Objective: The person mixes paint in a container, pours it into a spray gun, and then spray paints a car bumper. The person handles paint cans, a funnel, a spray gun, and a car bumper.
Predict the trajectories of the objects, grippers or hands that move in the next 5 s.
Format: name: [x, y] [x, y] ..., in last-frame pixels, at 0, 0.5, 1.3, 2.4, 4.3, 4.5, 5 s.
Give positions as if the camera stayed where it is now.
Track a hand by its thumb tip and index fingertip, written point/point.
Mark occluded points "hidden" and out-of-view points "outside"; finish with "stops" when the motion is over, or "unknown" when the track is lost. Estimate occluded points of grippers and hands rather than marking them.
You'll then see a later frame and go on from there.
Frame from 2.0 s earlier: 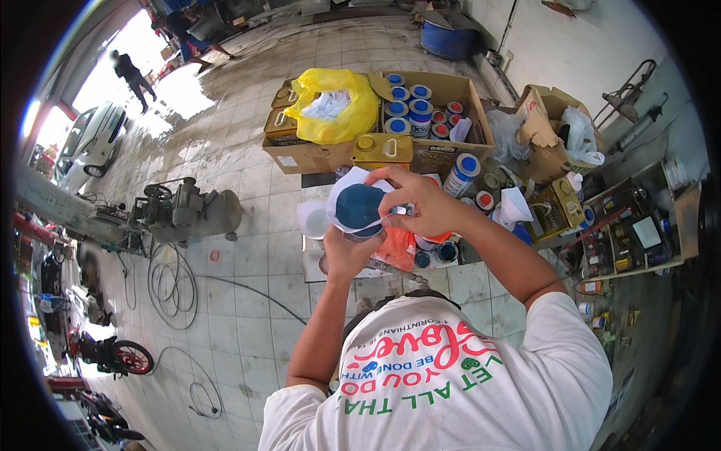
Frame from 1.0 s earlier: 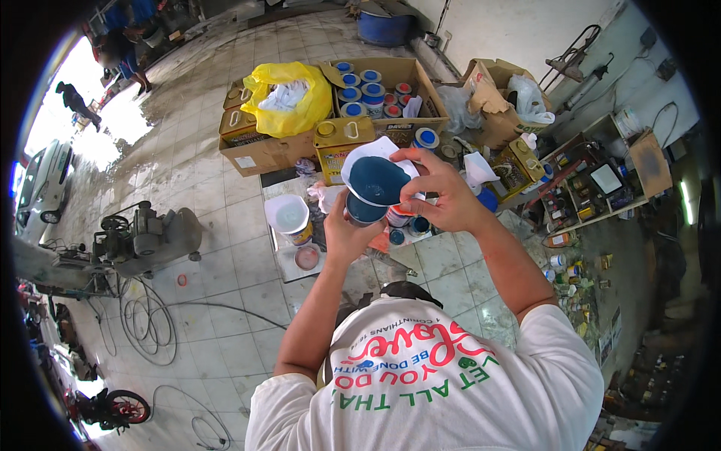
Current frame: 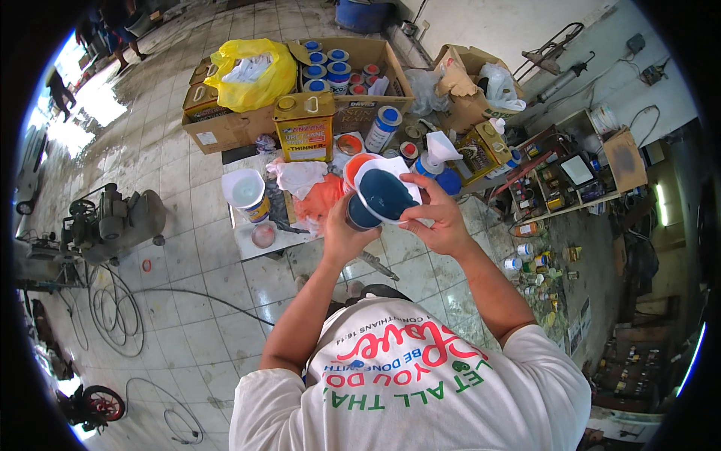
metal spray gun with paint cup: [360, 216] [369, 220] [317, 227] [258, 237] [252, 262] [254, 255] [245, 255]
round metal spray cup lid: [264, 236] [264, 236] [264, 236] hidden [244, 252] [248, 245] [239, 239]
left hand: [377, 228]/[358, 196] [382, 232]/[363, 201] [333, 237]/[306, 206] [277, 244]/[246, 215] [270, 249]/[228, 236] [274, 242]/[232, 228] [265, 242]/[225, 227]
right hand: [402, 227]/[403, 220] [410, 223]/[412, 215] [389, 214]/[395, 211] [374, 220]/[390, 205] [269, 260]/[244, 236] [269, 257]/[246, 229] [258, 248]/[242, 226]

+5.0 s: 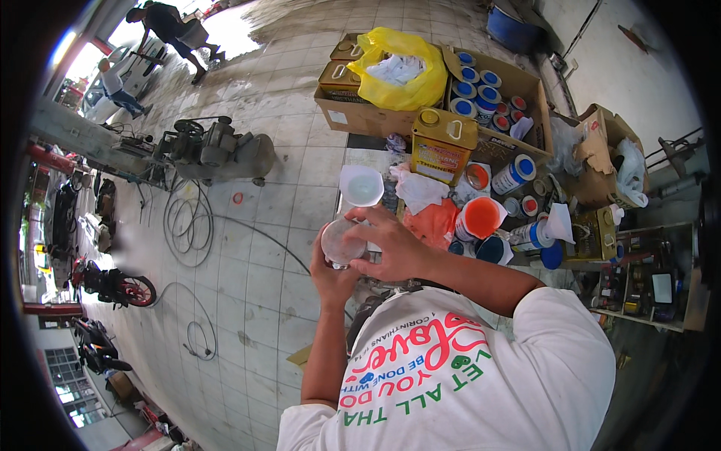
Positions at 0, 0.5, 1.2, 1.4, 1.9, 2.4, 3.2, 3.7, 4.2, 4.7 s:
metal spray gun with paint cup: [341, 259] [335, 261] [349, 279] [356, 268] [381, 293] [295, 295] [257, 308] [268, 288] [242, 295] [219, 314]
round metal spray cup lid: [341, 240] [333, 244] [344, 260] [351, 249] [320, 262] [290, 274] [266, 312] [274, 305] hidden hidden
pinkish-white stained rag: [419, 189] [419, 189] [404, 157] [387, 161] [346, 254] [308, 230] [246, 243] [284, 235] [160, 286] [153, 341]
left hand: [365, 256]/[332, 225] [356, 256]/[321, 233] [367, 273]/[329, 251] [374, 266]/[337, 241] [366, 272]/[345, 257] [309, 288]/[272, 275] [266, 305]/[240, 303] [277, 290]/[258, 297] [232, 305]/[229, 309] [201, 340]/[199, 328]
right hand: [357, 264]/[350, 238] [383, 198]/[383, 186] [411, 150]/[411, 146] [410, 160]/[399, 144] [381, 253]/[366, 226] [334, 250]/[329, 244] [335, 272]/[337, 270] [319, 229]/[323, 229] [211, 274]/[213, 269] [172, 309]/[177, 304]

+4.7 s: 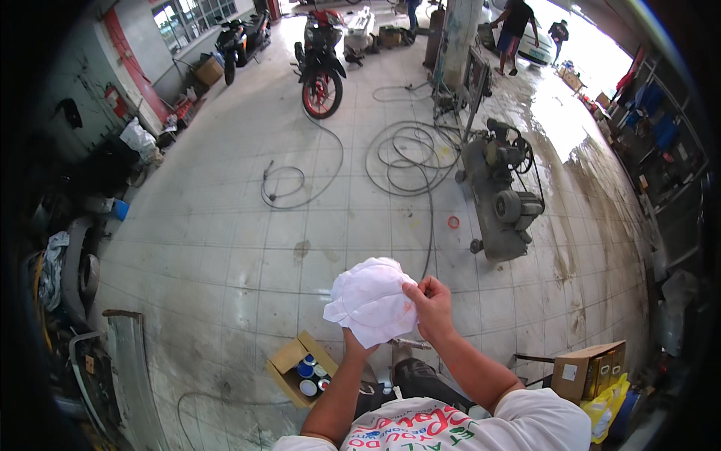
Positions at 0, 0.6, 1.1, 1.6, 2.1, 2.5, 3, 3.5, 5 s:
metal spray gun with paint cup: [403, 343] [371, 365] [375, 363] [373, 355] [367, 351] [380, 367] [388, 299] [296, 201] [228, 99]
pinkish-white stained rag: [373, 300] [361, 344] [377, 341] [400, 335] [390, 313] [398, 317] [381, 252] [277, 163] [226, 62]
left hand: [353, 311]/[361, 294] [373, 342]/[346, 309] [364, 343]/[349, 304] [387, 327]/[388, 304] [385, 315]/[391, 293] [395, 330]/[405, 307] [400, 274]/[395, 235] [242, 173]/[274, 155] [235, 79]/[235, 68]
right hand: [406, 288]/[416, 297] [371, 373]/[371, 359] [379, 366]/[377, 355] [381, 367]/[377, 355] [367, 359]/[366, 348] [375, 368]/[375, 355] [387, 326]/[385, 315] [314, 241]/[319, 234] [226, 110]/[230, 112]

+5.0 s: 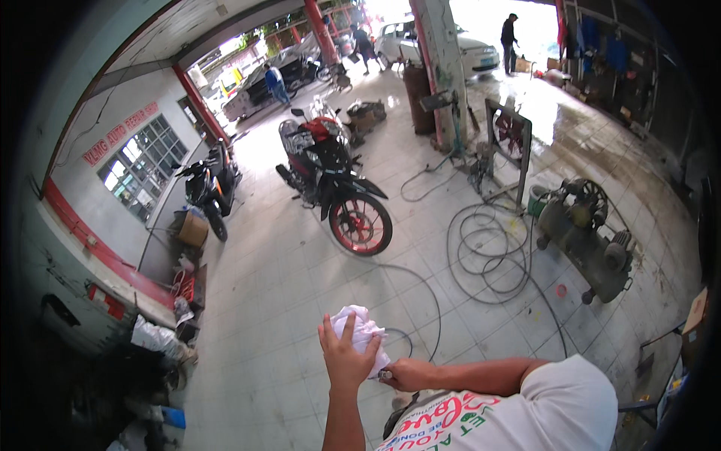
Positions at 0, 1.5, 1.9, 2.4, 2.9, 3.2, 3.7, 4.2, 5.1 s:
metal spray gun with paint cup: [383, 373] [396, 366] [388, 364] [380, 364] [379, 355] [366, 342] [362, 334] [377, 339] [348, 345]
pinkish-white stained rag: [360, 334] [376, 327] [370, 329] [374, 331] [361, 325] [340, 316] [346, 293] [343, 302] [319, 321]
left hand: [377, 340]/[356, 316] [388, 340]/[375, 320] [385, 341]/[372, 321] [378, 344]/[376, 320] [375, 334]/[352, 312] [338, 321]/[341, 295] [322, 308]/[346, 283] [360, 301]/[320, 290] [322, 308]/[323, 309]
right hand: [382, 384]/[382, 377] [389, 379]/[385, 369] [386, 380]/[389, 373] [383, 377]/[385, 370] [384, 371]/[386, 363] [391, 377]/[391, 365] [399, 366]/[398, 355] [377, 356]/[381, 345] [363, 368]/[369, 359]

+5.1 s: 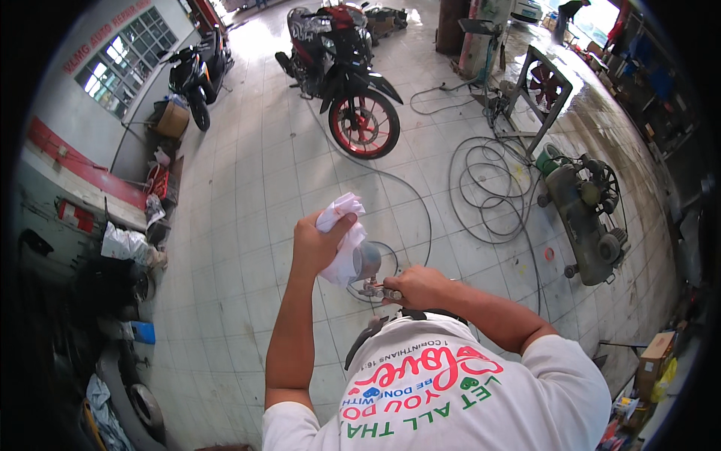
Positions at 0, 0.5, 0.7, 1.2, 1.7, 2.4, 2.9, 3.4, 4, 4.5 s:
metal spray gun with paint cup: [368, 268] [407, 236] [419, 216] [410, 221] [353, 201] [223, 78] [212, 65] [202, 56] [220, 43] [227, 29]
round metal spray cup lid: hidden [405, 225] [428, 211] [422, 211] [369, 187] [230, 61] [217, 52] [207, 46] [224, 37] [231, 23]
pinkish-white stained rag: [342, 235] [321, 287] [324, 286] [339, 255] [317, 260] [225, 140] [213, 108] [197, 93] [214, 69] [219, 51]
air hose with blue coiled end: [390, 255] [390, 255] [390, 255] [360, 253] [347, 240] [227, 130] [203, 100] [199, 89] hidden hidden
left hand: [352, 217]/[347, 217] [306, 272]/[312, 273] [314, 272]/[315, 271] [340, 243]/[334, 245] [320, 245]/[323, 249] [221, 123]/[227, 125] [204, 100]/[208, 102] [198, 82]/[201, 86] [216, 62]/[218, 63] [222, 45]/[225, 46]
right hand: [387, 302]/[392, 289] [405, 254]/[407, 245] [412, 233]/[414, 225] [393, 234]/[399, 235] [336, 217]/[338, 219] [211, 97]/[217, 98] [199, 82]/[204, 81] [194, 69]/[197, 68] [212, 52]/[216, 51] [221, 36]/[223, 36]

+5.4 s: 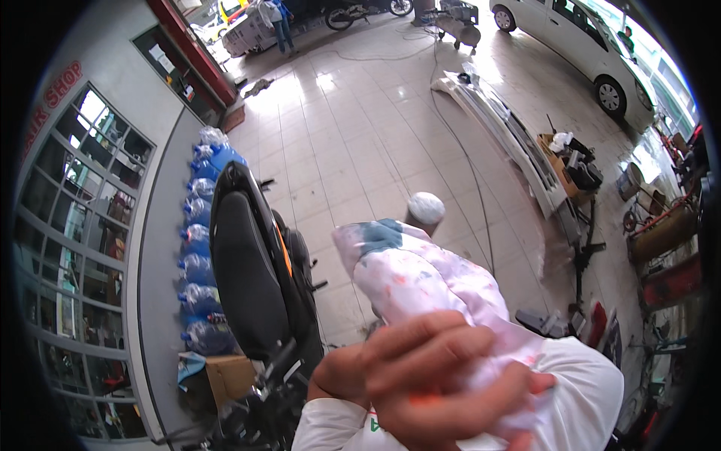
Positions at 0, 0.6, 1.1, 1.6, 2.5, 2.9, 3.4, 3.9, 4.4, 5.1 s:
metal spray gun with paint cup: [421, 223] [399, 89] [346, 57] [332, 45] [308, 26] [300, 28] [292, 22] [287, 21] [278, 24] [265, 25]
round metal spray cup lid: [426, 206] [409, 77] [351, 49] [335, 39] [310, 22] [302, 25] [294, 20] [288, 19] [279, 22] [267, 24]
pinkish-white stained rag: [434, 288] [341, 129] [316, 156] [300, 115] [284, 76] [279, 65] [273, 55] [276, 42] [267, 43] [257, 43]
air hose with blue coiled end: hidden [385, 141] [343, 84] [323, 59] [303, 37] [298, 32] [294, 27] [291, 23] hidden hidden
left hand: [525, 356]/[522, 396] [349, 119]/[349, 117] [323, 139]/[321, 147] [312, 114]/[312, 119] [288, 70]/[287, 74] [290, 70]/[289, 73] [275, 52]/[274, 54] [277, 39]/[275, 41] [278, 51]/[277, 54] [258, 41]/[258, 42]
right hand: [389, 294]/[393, 292] [382, 104]/[389, 104] [338, 67]/[341, 67] [324, 52]/[326, 52] [302, 31]/[304, 31] [296, 32]/[297, 32] [288, 26]/[290, 26] [285, 24]/[286, 24] [276, 26]/[278, 26] [264, 27]/[265, 27]

